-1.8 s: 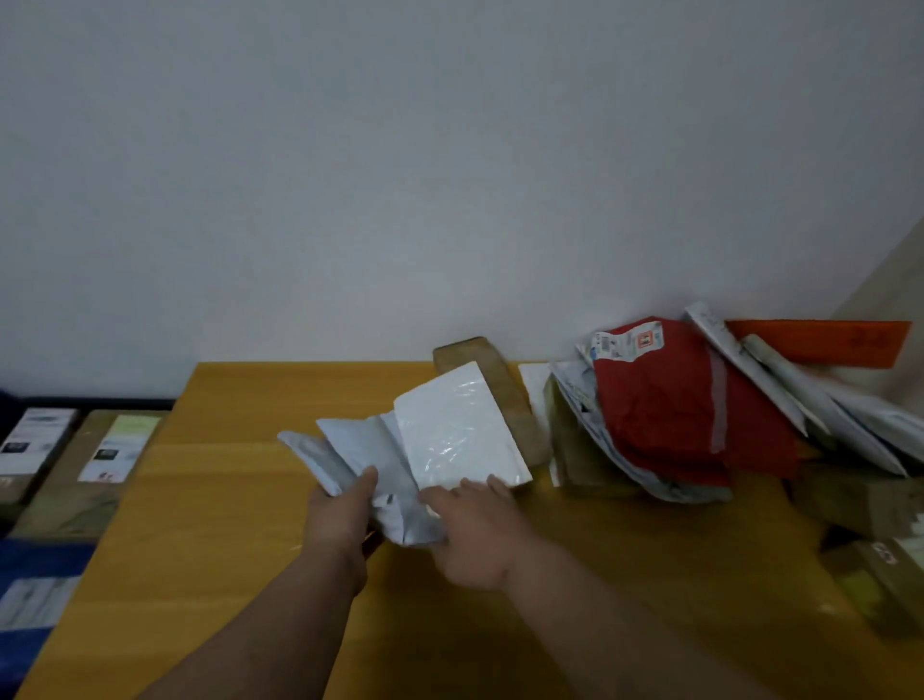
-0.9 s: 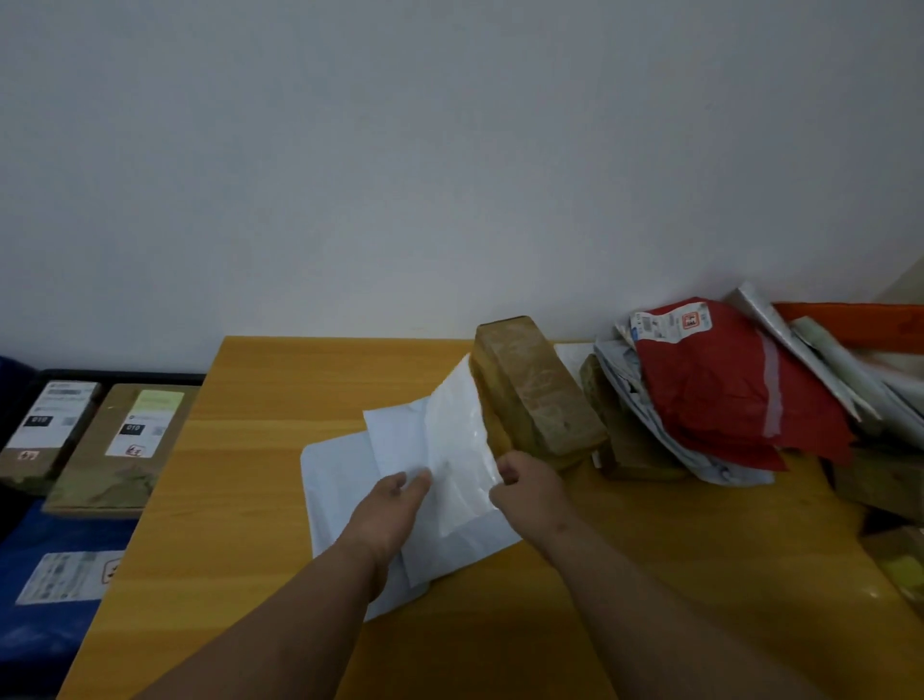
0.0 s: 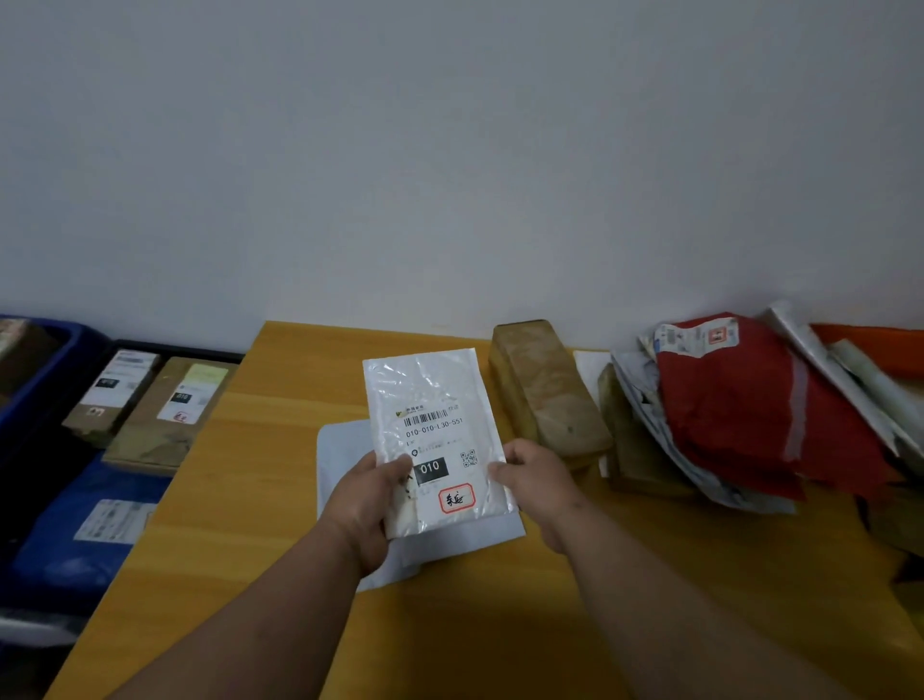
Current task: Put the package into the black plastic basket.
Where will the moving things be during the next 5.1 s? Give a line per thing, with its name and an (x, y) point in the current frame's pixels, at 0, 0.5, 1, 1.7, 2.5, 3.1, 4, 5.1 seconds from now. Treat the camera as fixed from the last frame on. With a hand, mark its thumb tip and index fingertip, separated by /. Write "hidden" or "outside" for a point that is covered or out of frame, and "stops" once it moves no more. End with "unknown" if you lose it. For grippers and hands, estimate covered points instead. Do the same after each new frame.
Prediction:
glossy white mailer: (435, 440) (429, 478) (260, 510) (123, 551) (94, 543) (94, 534) stops
flat pale grey mailer: (462, 538) (462, 538) (462, 538) (462, 538) (462, 538) (462, 538) (462, 538) (438, 456)
left hand: (409, 464)/(417, 451) (393, 525)/(396, 506) (177, 559)/(166, 531) outside outside outside (200, 486)/(204, 465) (361, 504)/(355, 485)
right hand: (491, 462)/(489, 466) (484, 513)/(482, 499) (305, 541)/(291, 515) (152, 504)/(165, 480) (77, 535)/(75, 518) (46, 556)/(90, 526) (319, 506)/(337, 486) (413, 532)/(435, 495)

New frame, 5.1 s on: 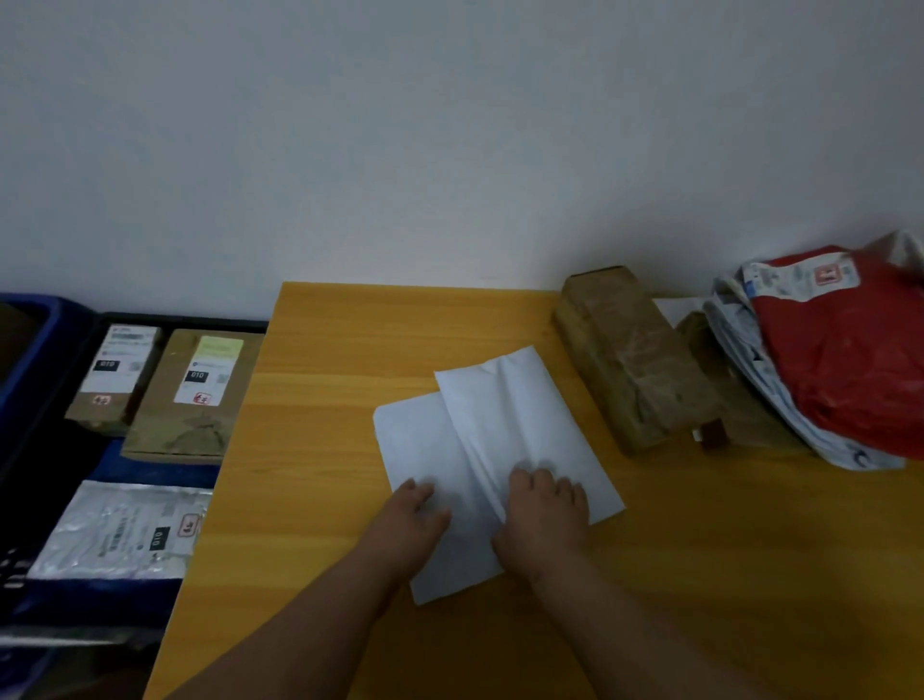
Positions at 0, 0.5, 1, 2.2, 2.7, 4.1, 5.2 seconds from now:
flat pale grey mailer: (525, 436) (467, 385) (369, 396) (312, 464) (334, 429) (159, 526) (137, 542)
left hand: (447, 498)/(429, 472) (401, 470)/(390, 455) (234, 467)/(250, 459) (131, 500)/(180, 497) (117, 476)/(29, 441) outside (176, 518)/(181, 484)
right hand: (502, 520)/(517, 475) (500, 444)/(493, 442) (368, 473)/(363, 447) (319, 461)/(382, 370) (339, 459)/(337, 457) (115, 542)/(146, 498) (316, 495)/(327, 468)

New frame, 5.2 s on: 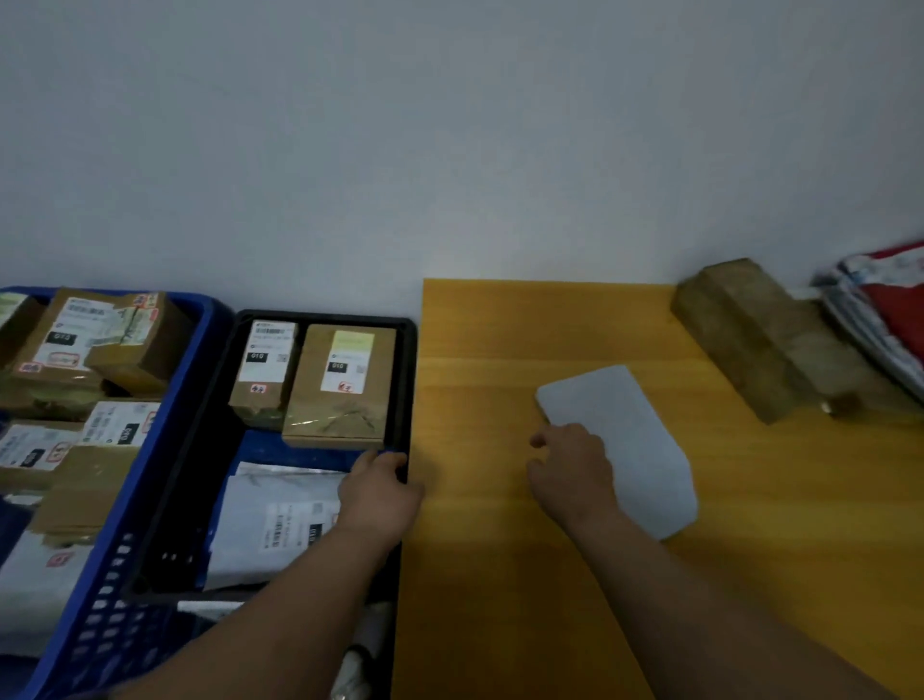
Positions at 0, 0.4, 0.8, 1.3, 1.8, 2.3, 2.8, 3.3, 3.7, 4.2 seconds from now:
pale grey mailer with folded corners: (624, 447) (616, 447) (609, 440) (588, 405) (561, 448) (539, 443) (481, 517) (305, 522) (283, 518) (287, 517)
left hand: (418, 475)/(402, 450) (549, 497)/(525, 476) (545, 509)/(519, 491) (541, 480)/(521, 465) (534, 470)/(509, 441) (514, 468)/(486, 433) (392, 502)/(361, 475) (198, 554)/(177, 532) (178, 540)/(198, 515) (197, 559)/(207, 541)
right hand: (537, 454)/(533, 433) (621, 543)/(635, 478) (604, 516)/(620, 464) (615, 464)/(629, 468) (640, 464)/(610, 444) (609, 452)/(599, 438) (536, 506)/(535, 501) (370, 493)/(380, 460) (309, 512)/(316, 493) (323, 517)/(330, 505)

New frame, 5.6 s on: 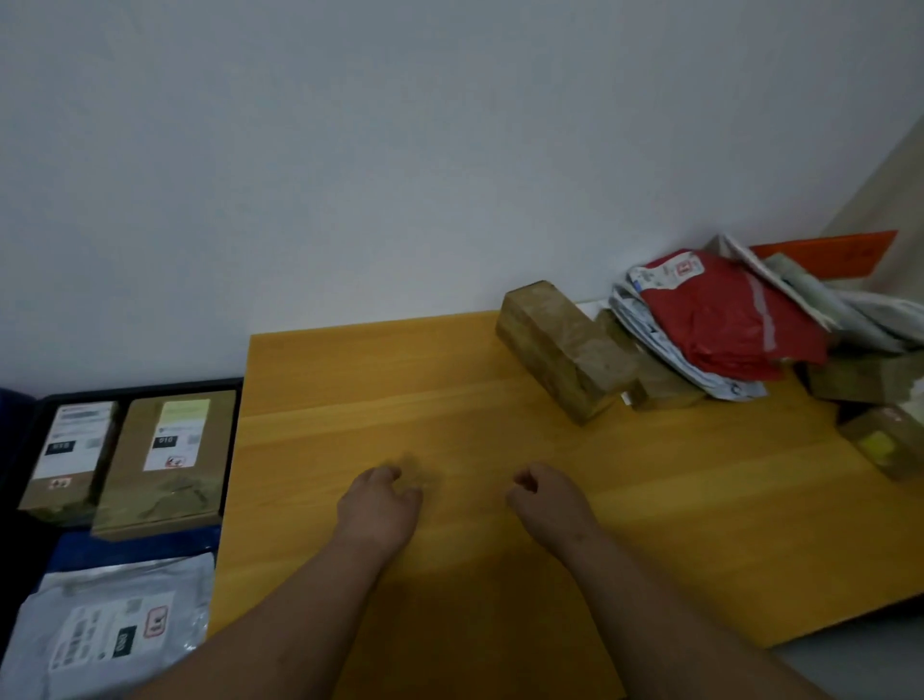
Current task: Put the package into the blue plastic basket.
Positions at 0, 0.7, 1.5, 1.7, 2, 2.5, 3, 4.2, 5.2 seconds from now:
long taped cardboard box: (564, 349) (536, 361) (448, 418) (417, 435) (401, 458) (366, 446) (364, 452) (109, 640) outside
left hand: (413, 481)/(395, 466) (522, 422)/(498, 422) (551, 389)/(519, 402) (531, 401)/(454, 429) (435, 464)/(411, 472) (319, 529)/(322, 508) (377, 512)/(353, 501) outside outside
right hand: (510, 487)/(513, 478) (589, 392)/(631, 349) (556, 456)/(556, 399) (540, 463)/(507, 450) (496, 444)/(498, 428) (393, 523)/(402, 475) (413, 530)/(411, 472) outside outside

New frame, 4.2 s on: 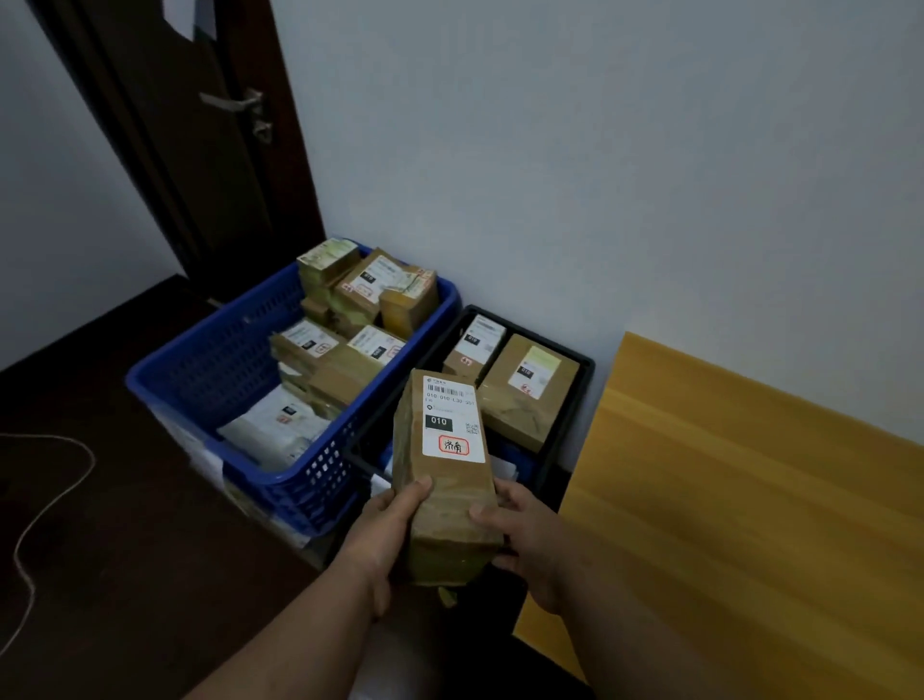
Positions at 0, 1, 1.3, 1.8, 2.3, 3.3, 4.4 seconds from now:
long taped cardboard box: (445, 473) (289, 360) (256, 333) (256, 305) (287, 302) (304, 299) (305, 297)
left hand: (437, 478)/(428, 487) (277, 360)/(274, 381) (250, 333)/(237, 352) (266, 325)/(258, 331) (283, 306)/(288, 309) (305, 305)/(307, 303) (306, 314)/(307, 303)
right hand: (464, 508)/(476, 476) (312, 368)/(322, 355) (261, 344)/(287, 332) (254, 338)/(293, 300) (303, 330)/(317, 299) (324, 323)/(343, 306) (337, 317)/(357, 314)

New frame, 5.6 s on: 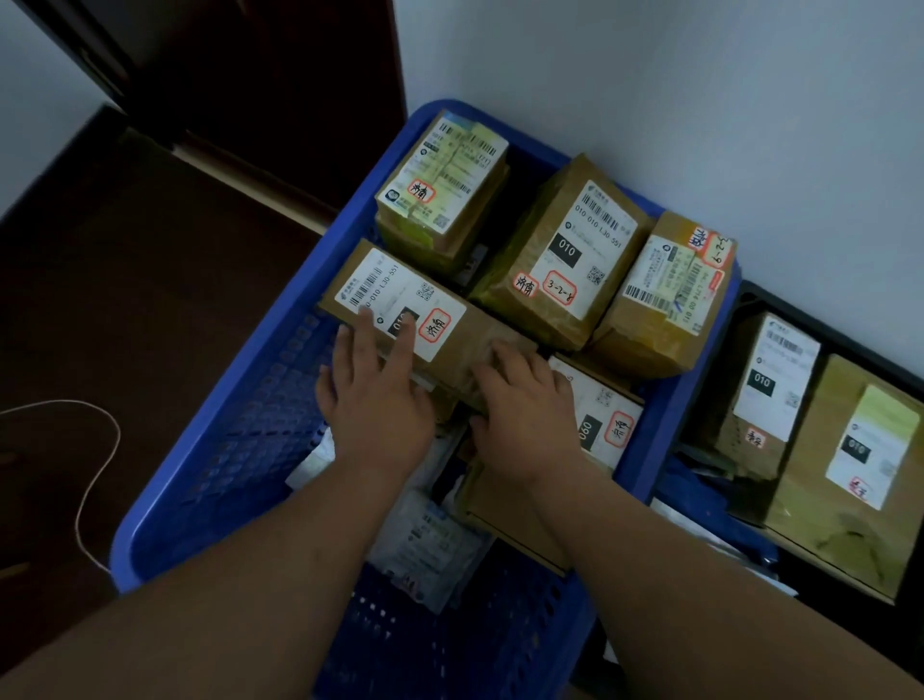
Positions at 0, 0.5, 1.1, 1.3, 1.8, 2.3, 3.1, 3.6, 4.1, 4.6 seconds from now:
left hand: (418, 383)/(405, 312) (412, 395)/(400, 332) (505, 501)/(457, 430) (580, 573)/(535, 487) outside outside outside outside outside outside
right hand: (476, 415)/(475, 359) (492, 427)/(481, 364) (596, 488)/(591, 434) (709, 599)/(695, 533) outside outside outside outside outside outside

